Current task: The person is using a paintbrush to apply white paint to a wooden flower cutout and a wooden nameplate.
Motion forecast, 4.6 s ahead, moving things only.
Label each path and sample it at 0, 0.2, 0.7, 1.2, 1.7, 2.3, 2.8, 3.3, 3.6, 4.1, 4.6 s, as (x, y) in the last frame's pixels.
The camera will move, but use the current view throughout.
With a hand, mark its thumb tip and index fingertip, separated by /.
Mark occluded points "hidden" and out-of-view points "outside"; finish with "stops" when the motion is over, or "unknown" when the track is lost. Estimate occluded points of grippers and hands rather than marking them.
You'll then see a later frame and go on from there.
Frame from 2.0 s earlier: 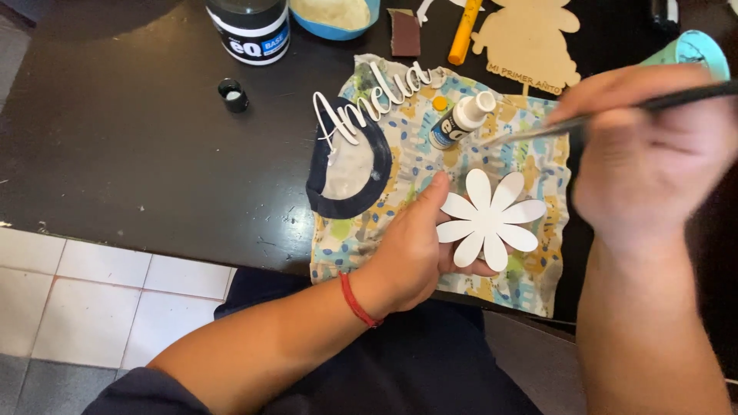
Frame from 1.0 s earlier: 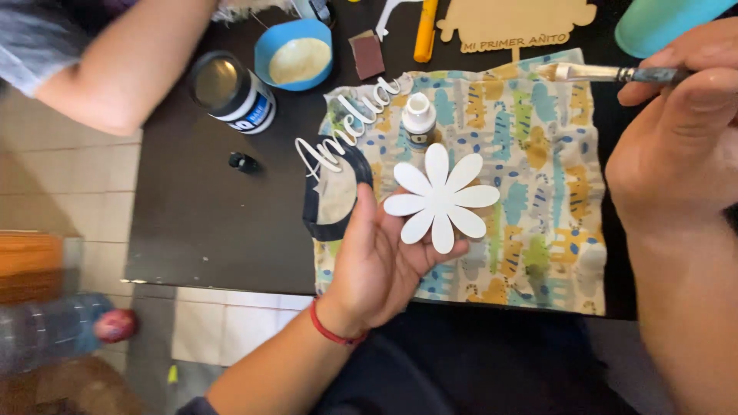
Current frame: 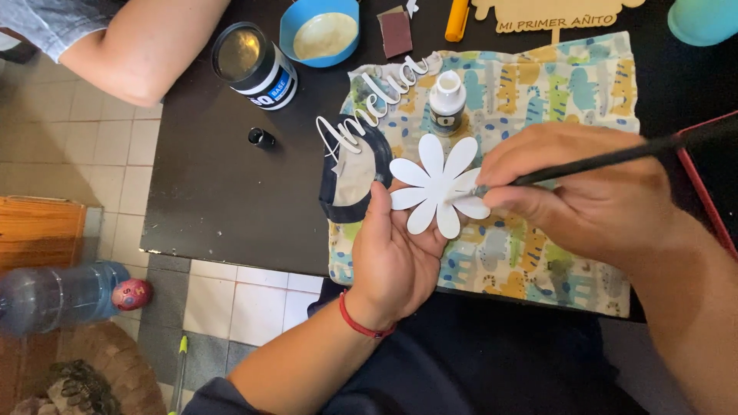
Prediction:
black-handled paintbrush: (600, 161) (602, 161) (598, 163) (591, 166) (592, 171) (597, 165) (593, 196) (584, 197) (564, 222) (604, 171) outside
white wooden flower cutout: (439, 187) (441, 188) (443, 189) (445, 189) (445, 190) (445, 188) (441, 184) (434, 181) (434, 181) (439, 181) (465, 194)
left hand: (375, 188)/(430, 165) (374, 186)/(428, 159) (374, 184)/(428, 158) (377, 183)/(435, 170) (375, 185)/(433, 162) (376, 185)/(437, 168) (375, 182)/(435, 153) (365, 189)/(419, 161) (364, 191)/(414, 163) (368, 190)/(422, 161) (387, 169)/(477, 161)
right hand: (485, 196)/(487, 186) (522, 197)/(519, 175) (525, 182)/(524, 162) (508, 190)/(510, 172) (510, 194)/(510, 177) (534, 182)/(534, 173) (509, 209)/(510, 195) (471, 206)/(468, 193) (463, 240)/(460, 222) (528, 172)/(531, 164) outside

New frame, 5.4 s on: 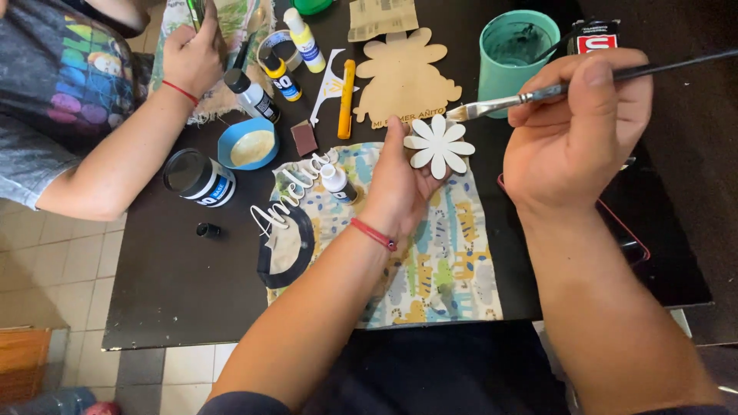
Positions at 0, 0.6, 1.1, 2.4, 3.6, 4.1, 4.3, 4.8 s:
black-handled paintbrush: (600, 81) (587, 90) (636, 91) hidden hidden hidden hidden (504, 113)
left hand: (393, 118)/(434, 118) (425, 239)/(432, 192) (343, 334)/(352, 332) (419, 270)/(398, 267) unknown
right hand: (592, 70)/(578, 74) (583, 78)/(571, 85) (630, 89)/(631, 65) (629, 59)/(623, 29) unknown

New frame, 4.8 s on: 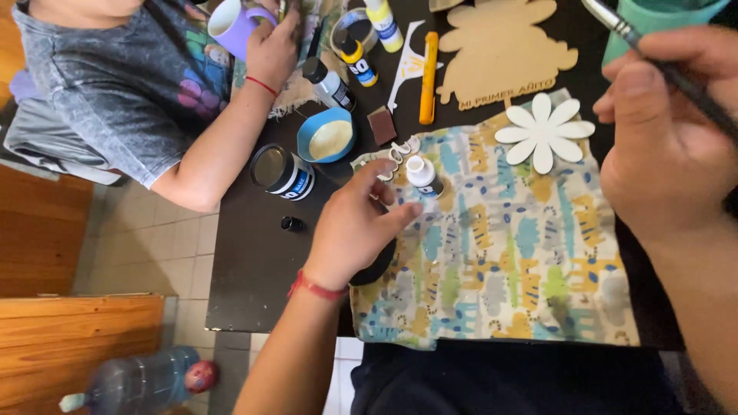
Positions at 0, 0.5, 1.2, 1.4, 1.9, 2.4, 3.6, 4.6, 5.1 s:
black-handled paintbrush: (675, 81) (665, 59) (671, 50) (667, 55) (704, 77) (546, 101) (580, 101) (635, 240) (631, 253)
white wooden 'Amelia' nameplate: (390, 165) (390, 165) (373, 178) (373, 178) (430, 234) (450, 255) (443, 261) stops
small white paint bottle: (423, 176) (449, 141) (457, 149) stops
left hand: (415, 207)/(395, 169) (467, 160)/(459, 145) (386, 191)/(364, 181) (383, 190)/(361, 187) (426, 256)/(419, 230) (448, 268)/(448, 270) (430, 200)/(432, 210) (494, 335)/(476, 277) (492, 337)/(476, 277)
right hand: (641, 69)/(652, 46) (644, 64)/(653, 44) (655, 59)/(661, 29) (649, 62)/(655, 35) (664, 60)/(680, 34) (579, 85)/(596, 63) (551, 110)/(565, 99) (541, 247)/(556, 236) (540, 254)/(547, 254)

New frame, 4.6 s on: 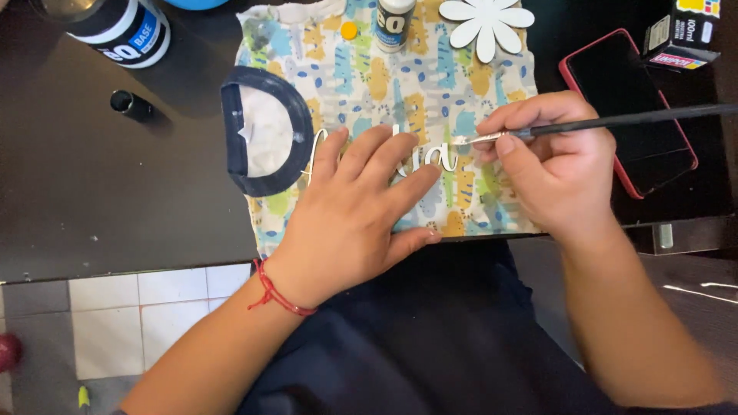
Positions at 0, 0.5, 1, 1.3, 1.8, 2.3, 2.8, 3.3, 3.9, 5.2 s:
black-handled paintbrush: (600, 122) (594, 135) (586, 121) (577, 125) (581, 114) (588, 112) (590, 113) (593, 118) (557, 145) (631, 198)
left hand: (436, 237)/(429, 171) (434, 240)/(427, 173) (431, 238)/(424, 170) (430, 240)/(423, 169) (431, 242)/(422, 171) (428, 242)/(422, 172) (432, 241)/(423, 170) (433, 239)/(423, 170) (417, 207)/(401, 146) (410, 229)/(411, 191)
right hand: (497, 136)/(515, 123) (492, 146)/(506, 143) (492, 140)/(504, 139) (485, 143)/(492, 142) (490, 132)/(506, 127) (497, 121)/(508, 125) (503, 119)/(513, 125) (510, 120)/(526, 125) (527, 136)/(531, 137) (501, 164)/(511, 165)

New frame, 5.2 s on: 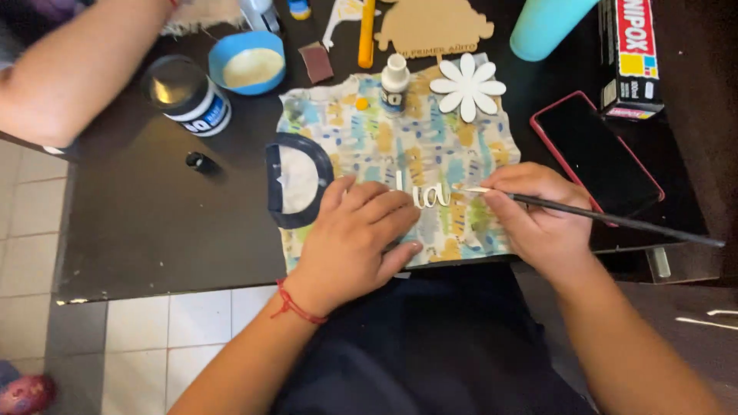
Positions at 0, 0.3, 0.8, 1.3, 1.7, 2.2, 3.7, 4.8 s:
black-handled paintbrush: (588, 213) (562, 216) (538, 225) (574, 213) (558, 209) (568, 203) (575, 187) (592, 228)
left hand: (417, 245)/(416, 216) (436, 258)/(434, 207) (436, 257)/(433, 205) (433, 260)/(432, 205) (433, 260)/(431, 204) (433, 260)/(431, 204) (426, 240)/(421, 203) (421, 215)/(409, 174)
right hand: (486, 193)/(494, 193) (471, 192)/(479, 194) (460, 199)/(466, 199) (476, 190)/(481, 195) (468, 191)/(472, 192) (481, 190)/(485, 193) (490, 186)/(497, 170) (517, 209)/(525, 210)

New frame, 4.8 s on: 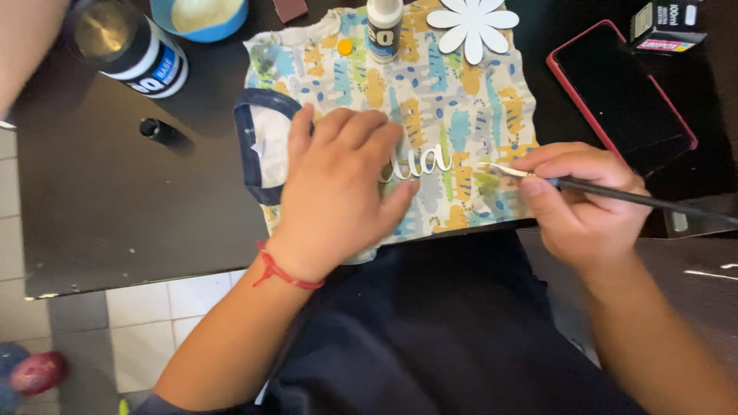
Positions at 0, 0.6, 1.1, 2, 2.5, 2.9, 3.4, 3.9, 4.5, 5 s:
black-handled paintbrush: (617, 195) (617, 183) (605, 242) (616, 267) (611, 292) (613, 300) (614, 282) (545, 202) (524, 202) (531, 196)
white wooden 'Amelia' nameplate: (390, 164) (389, 158) (399, 184) (405, 198) (404, 205) (407, 195) (395, 197) (376, 199) (392, 209) (389, 219)
left hand: (414, 186)/(399, 137) (409, 181)/(391, 134) (406, 171)/(410, 163) (411, 202)/(409, 179) (405, 205)/(403, 212) (413, 197)/(403, 203) (405, 200)/(400, 196) (361, 204)/(367, 210) (378, 217)/(380, 214) (367, 225)/(422, 163)
right hand: (527, 174)/(536, 175) (542, 170)/(553, 169) (506, 201)/(514, 195) (531, 226)/(540, 224) (527, 240)/(537, 237) (527, 237)/(538, 233) (535, 219)/(544, 216) (491, 193)/(511, 186) (451, 185)/(496, 180) (445, 178)/(473, 175)

